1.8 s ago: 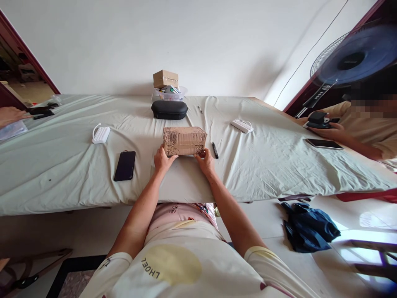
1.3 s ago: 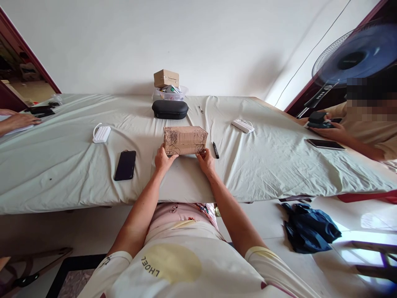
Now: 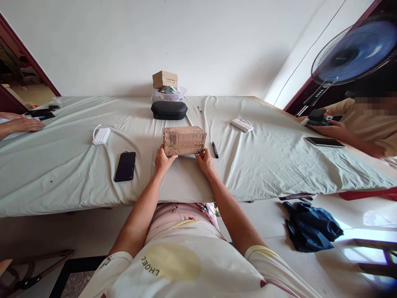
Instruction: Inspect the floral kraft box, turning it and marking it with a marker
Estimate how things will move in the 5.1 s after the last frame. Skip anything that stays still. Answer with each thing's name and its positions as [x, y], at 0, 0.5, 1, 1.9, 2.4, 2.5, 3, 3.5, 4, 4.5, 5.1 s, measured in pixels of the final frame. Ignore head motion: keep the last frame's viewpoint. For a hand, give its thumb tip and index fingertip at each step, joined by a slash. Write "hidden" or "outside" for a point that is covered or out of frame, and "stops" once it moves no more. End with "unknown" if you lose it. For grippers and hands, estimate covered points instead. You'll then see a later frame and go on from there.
left hand: [174, 156]/[164, 144] [173, 154]/[164, 143] [175, 154]/[164, 142] [167, 155]/[164, 152] [168, 153]/[164, 151] [168, 153]/[164, 150] [166, 147]/[164, 143] [183, 155]/[178, 145] [173, 151]/[176, 147] [178, 151]/[175, 145] [170, 151]/[172, 144]
right hand: [195, 154]/[199, 150] [197, 152]/[199, 149] [195, 152]/[201, 148] [197, 157]/[198, 153] [196, 155]/[202, 153] [197, 154]/[202, 151] [203, 151]/[204, 145] [185, 162]/[181, 155] [206, 149]/[205, 145] [183, 163]/[179, 154] [203, 150]/[207, 147]

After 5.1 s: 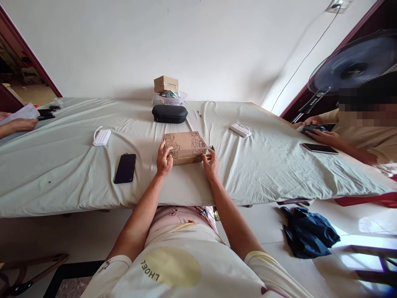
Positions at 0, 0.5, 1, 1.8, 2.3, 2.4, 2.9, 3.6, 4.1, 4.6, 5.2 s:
left hand: [170, 154]/[172, 147] [170, 162]/[164, 151] [169, 151]/[167, 150] [167, 157]/[166, 155] [168, 159]/[166, 156] [170, 160]/[165, 156] [180, 160]/[168, 150] [177, 153]/[162, 143] [177, 154]/[171, 144] [183, 159]/[180, 148] [169, 152]/[170, 147]
right hand: [203, 153]/[206, 150] [196, 161]/[198, 156] [205, 154]/[209, 147] [199, 159]/[203, 154] [198, 161]/[202, 154] [198, 161]/[202, 154] [189, 158]/[207, 149] [200, 154]/[202, 150] [193, 159]/[191, 154] [194, 158]/[191, 150] [194, 158]/[193, 151]

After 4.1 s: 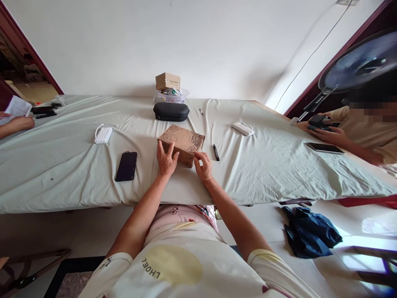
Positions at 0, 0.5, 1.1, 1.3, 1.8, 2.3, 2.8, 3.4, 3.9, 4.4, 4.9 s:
left hand: [178, 152]/[173, 143] [184, 157]/[182, 147] [171, 150]/[172, 145] [179, 153]/[174, 146] [185, 157]/[175, 147] [176, 153]/[180, 150] [174, 153]/[176, 148] [174, 156]/[167, 142] [172, 160]/[169, 150] [183, 158]/[163, 145] [181, 155]/[163, 143]
right hand: [194, 157]/[192, 152] [195, 157]/[193, 148] [196, 157]/[195, 150] [187, 164]/[185, 153] [187, 163]/[184, 154] [191, 158]/[191, 149] [204, 153]/[212, 144] [202, 159]/[205, 154] [200, 160]/[203, 154] [190, 157]/[211, 147] [194, 155]/[207, 145]

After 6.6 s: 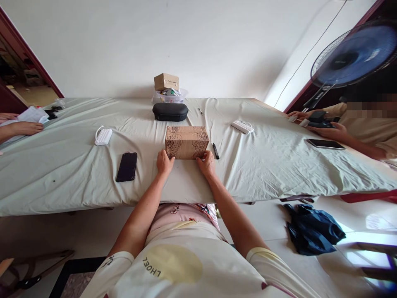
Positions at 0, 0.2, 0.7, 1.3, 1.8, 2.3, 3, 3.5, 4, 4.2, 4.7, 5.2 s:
left hand: [172, 157]/[167, 152] [179, 158]/[166, 147] [181, 158]/[163, 144] [173, 149]/[163, 143] [170, 150]/[164, 143] [174, 155]/[166, 149] [172, 156]/[166, 149] [175, 157]/[165, 147] [175, 159]/[168, 154] stops
right hand: [198, 158]/[203, 153] [191, 157]/[204, 149] [190, 156]/[207, 146] [209, 152]/[213, 144] [201, 154]/[203, 150] [200, 158]/[203, 150] stops

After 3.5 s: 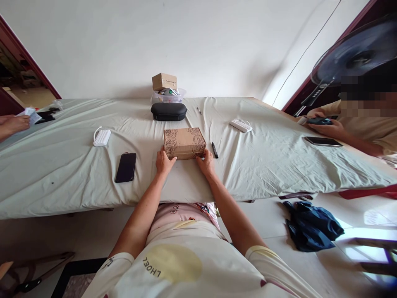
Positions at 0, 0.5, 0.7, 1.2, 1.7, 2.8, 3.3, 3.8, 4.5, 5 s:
left hand: [174, 158]/[164, 147] [174, 159]/[167, 154] [173, 159]/[168, 156] [174, 159]/[168, 156] [172, 160]/[167, 155] [171, 159]/[167, 155] [171, 159]/[167, 154] [173, 159]/[167, 154] [171, 150]/[168, 139] [170, 150]/[171, 142]
right hand: [197, 157]/[202, 149] [196, 158]/[200, 150] [196, 158]/[200, 151] [198, 158]/[201, 150] [199, 159]/[201, 149] [198, 157]/[201, 148] [199, 158]/[201, 149] [199, 158]/[201, 151] [201, 159]/[203, 147] [205, 157]/[206, 147]

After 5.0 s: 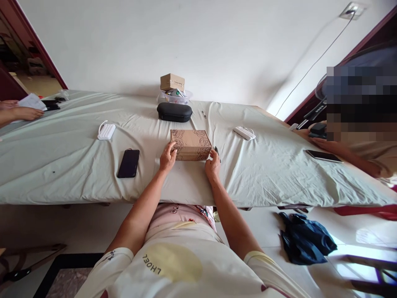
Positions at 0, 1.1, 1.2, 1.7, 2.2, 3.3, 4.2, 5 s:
black marker pen: [217, 151] [224, 150] [214, 152] [180, 162] [185, 162] [178, 165] hidden [211, 151]
left hand: [173, 150]/[176, 142] [176, 156]/[174, 141] [176, 157]/[173, 141] [176, 154]/[173, 141] [175, 156]/[174, 142] [175, 155]/[175, 142] [172, 158]/[165, 141] [135, 168]/[118, 168]
right hand: [208, 160]/[210, 150] [222, 151]/[223, 146] [213, 155]/[212, 150] [179, 165]/[175, 162] [183, 164]/[181, 161] [176, 166]/[173, 164] [209, 153]/[208, 152] [215, 150]/[215, 146]

